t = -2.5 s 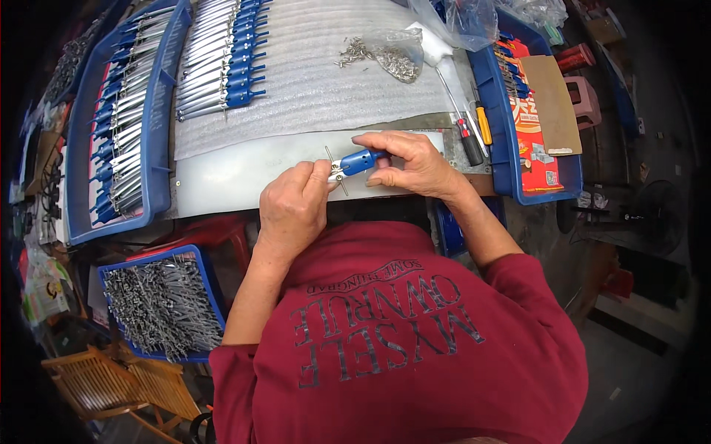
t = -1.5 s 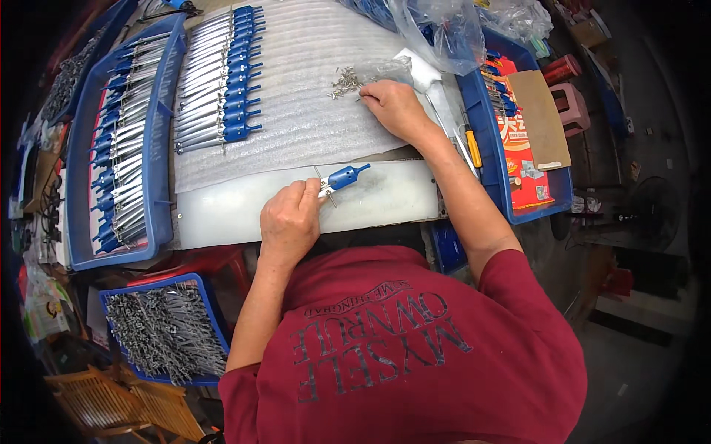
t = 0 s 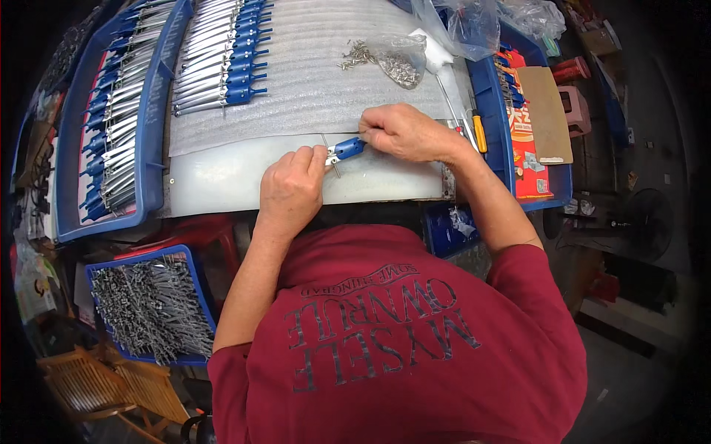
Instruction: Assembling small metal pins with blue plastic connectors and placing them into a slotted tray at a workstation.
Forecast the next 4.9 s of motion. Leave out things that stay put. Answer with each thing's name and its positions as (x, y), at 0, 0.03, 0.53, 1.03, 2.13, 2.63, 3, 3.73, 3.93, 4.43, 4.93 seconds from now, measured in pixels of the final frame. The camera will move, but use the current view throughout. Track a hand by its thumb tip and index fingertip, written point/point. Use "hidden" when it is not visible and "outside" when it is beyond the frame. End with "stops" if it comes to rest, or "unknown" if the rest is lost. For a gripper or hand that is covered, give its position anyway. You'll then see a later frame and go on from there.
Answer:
right hand: (366, 136)/(373, 133) (366, 141)/(372, 136) (362, 143)/(367, 142) (362, 143)/(368, 142) (359, 67)/(356, 61) (373, 73)/(372, 70) (369, 80)/(369, 76) (373, 79)/(375, 75) (372, 110)/(377, 109) (366, 146)/(371, 145) (364, 147)/(368, 146)

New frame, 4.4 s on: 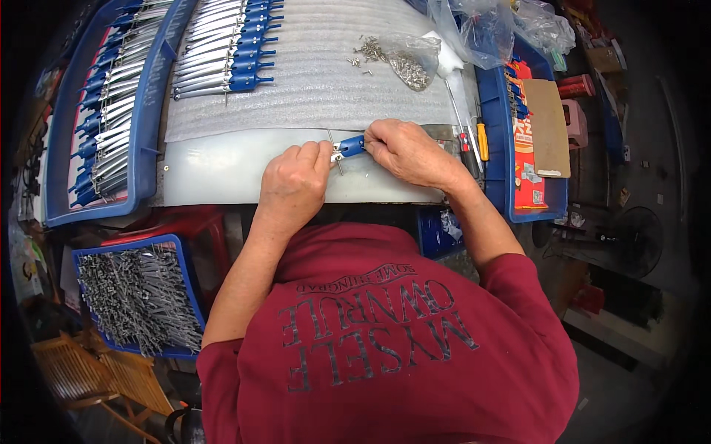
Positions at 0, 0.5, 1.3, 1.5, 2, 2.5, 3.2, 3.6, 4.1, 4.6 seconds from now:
left hand: (321, 163)/(325, 153) (326, 162)/(324, 157) (324, 162)/(324, 155) (323, 164)/(326, 151) (326, 161)/(323, 156) (321, 166)/(325, 154) (326, 172)/(331, 157) stops
right hand: (370, 145)/(375, 144) (368, 146)/(372, 145) (366, 144)/(370, 140) (365, 144)/(370, 140) (368, 143)/(375, 138) (360, 146)/(359, 145) (368, 142)/(356, 147) (366, 151)/(361, 147) (366, 158)/(359, 156) (368, 146)/(359, 153)

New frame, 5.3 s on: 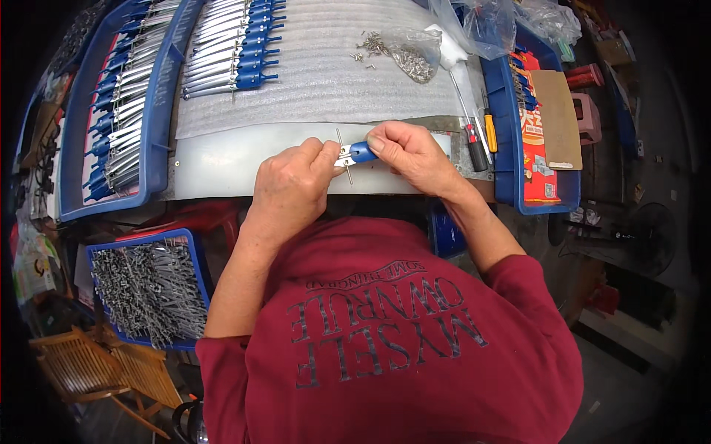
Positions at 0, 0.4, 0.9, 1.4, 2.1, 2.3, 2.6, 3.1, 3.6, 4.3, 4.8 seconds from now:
metal drawing compass with blue head: (349, 155) (349, 157) (344, 153) (241, 100) (232, 101) (232, 99) (226, 102) stops
metal compass legs with threaded crossbar: hidden hidden hidden hidden hidden hidden hidden hidden hidden (133, 296) (115, 309)
left hand: (337, 170)/(331, 154) (336, 171)/(335, 155) (331, 168)/(327, 152) (234, 119)/(234, 100) (222, 110)/(224, 89) (222, 110)/(223, 87) (210, 133)/(208, 129) (129, 299)/(126, 298) (143, 294)/(136, 294) (141, 302)/(141, 300) (114, 314)/(114, 314)
right hand: (370, 142)/(367, 152) (370, 148)/(370, 151) (363, 144)/(367, 145) (362, 136)/(360, 124) (365, 135)/(362, 125) (365, 135)/(362, 124) (368, 133)/(364, 122) (379, 122)/(373, 113) unknown

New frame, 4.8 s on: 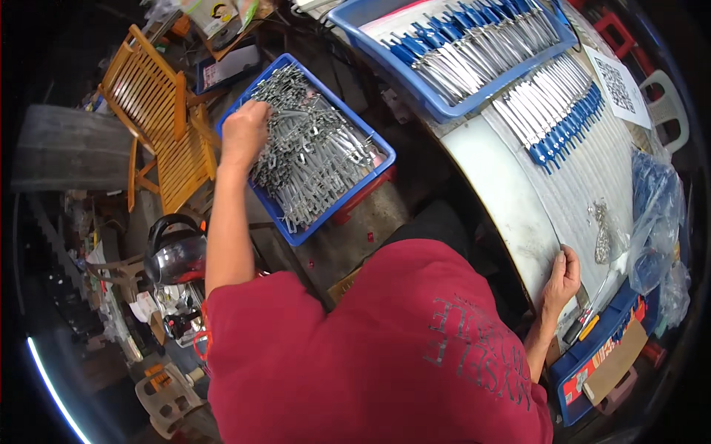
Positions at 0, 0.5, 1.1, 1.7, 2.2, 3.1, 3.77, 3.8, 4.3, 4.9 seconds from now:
metal compass legs with threaded crossbar: (273, 112) (485, 219) (547, 242) (541, 239) (537, 239) (535, 245) (534, 247) (535, 247) (535, 253) (538, 254)
left hand: (268, 113)/(267, 113) (464, 200)/(473, 197) (539, 222)/(549, 202) (539, 235)/(544, 228) (538, 231)/(540, 225) (538, 238)/(541, 234) (536, 237)/(540, 233) (536, 237)/(540, 234) (539, 244)/(542, 242) (542, 245)/(545, 244)
right hand: (562, 255)/(563, 247) (538, 243)/(534, 231) (542, 252)/(534, 252) (530, 242)/(528, 237) (532, 246)/(524, 245) (550, 247)/(543, 241) (550, 247)/(543, 241) (550, 247)/(543, 242) (545, 251)/(541, 250) (547, 251)/(543, 251)

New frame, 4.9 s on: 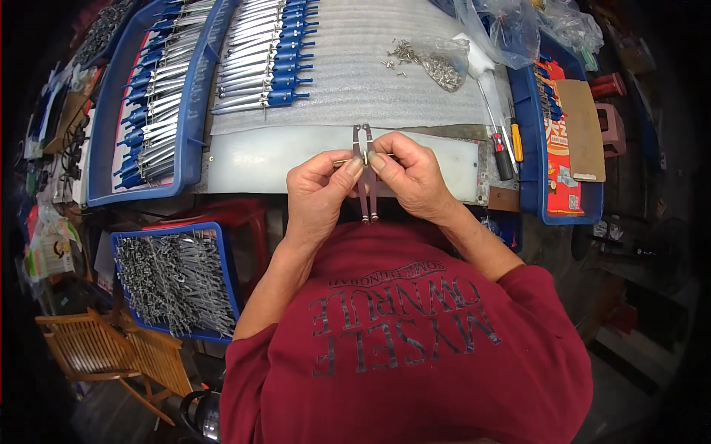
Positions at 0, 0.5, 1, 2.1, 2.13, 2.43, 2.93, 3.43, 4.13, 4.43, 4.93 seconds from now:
metal compass legs with threaded crossbar: (366, 171) (364, 171) (367, 171) (368, 176) (369, 176) (373, 184) (376, 171) (363, 157) (362, 160) (364, 160) (371, 153)
left hand: (356, 164)/(362, 155) (356, 164)/(361, 155) (359, 164)/(364, 158) (360, 165)/(365, 160) (361, 166)/(365, 161) (366, 174)/(370, 171) (365, 163)/(385, 166) (366, 168)/(372, 161) (356, 171)/(356, 148) (360, 172)/(358, 150) (361, 160)/(364, 141)
right hand: (371, 158)/(371, 159) (370, 160)/(370, 161) (373, 159)/(371, 160) (377, 145)/(375, 151) (377, 141)/(376, 147) (377, 137)/(378, 145) (389, 124)/(388, 130) (397, 131)/(387, 130) (403, 138)/(390, 147) (395, 143)/(395, 154) (396, 135)/(400, 150)

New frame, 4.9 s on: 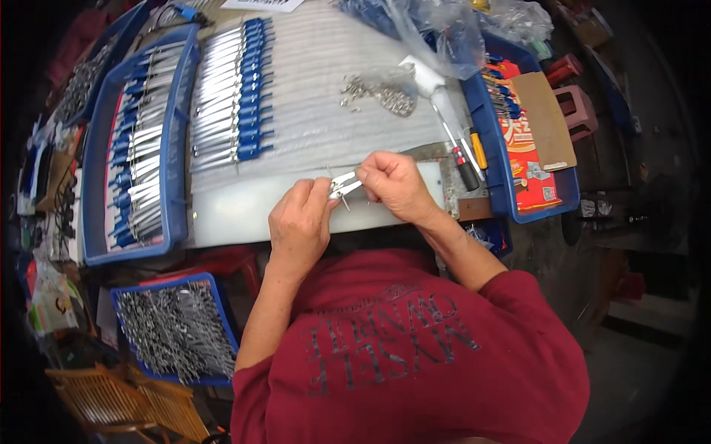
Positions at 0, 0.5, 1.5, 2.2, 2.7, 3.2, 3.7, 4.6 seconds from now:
metal compass legs with threaded crossbar: (337, 191) (343, 176) (333, 183) (332, 180) (334, 172) (341, 191) (343, 199) (343, 215)
blue plastic connector cap: hidden hidden hidden (424, 38) (420, 87) (399, 169) (397, 182) (395, 200)
left hand: (329, 199)/(328, 181) (334, 187)/(335, 173) (324, 192)/(326, 175) (325, 191)/(325, 174) (326, 184)/(325, 167) (334, 202)/(330, 181) (338, 208)/(334, 191) (338, 226)/(336, 206)
right hand: (357, 170)/(363, 183) (377, 160)/(382, 167) (406, 34)/(413, 29) (421, 43)/(424, 38) (425, 87)/(408, 74) (393, 189)/(379, 156) (392, 197)/(384, 176) (393, 221)/(382, 193)

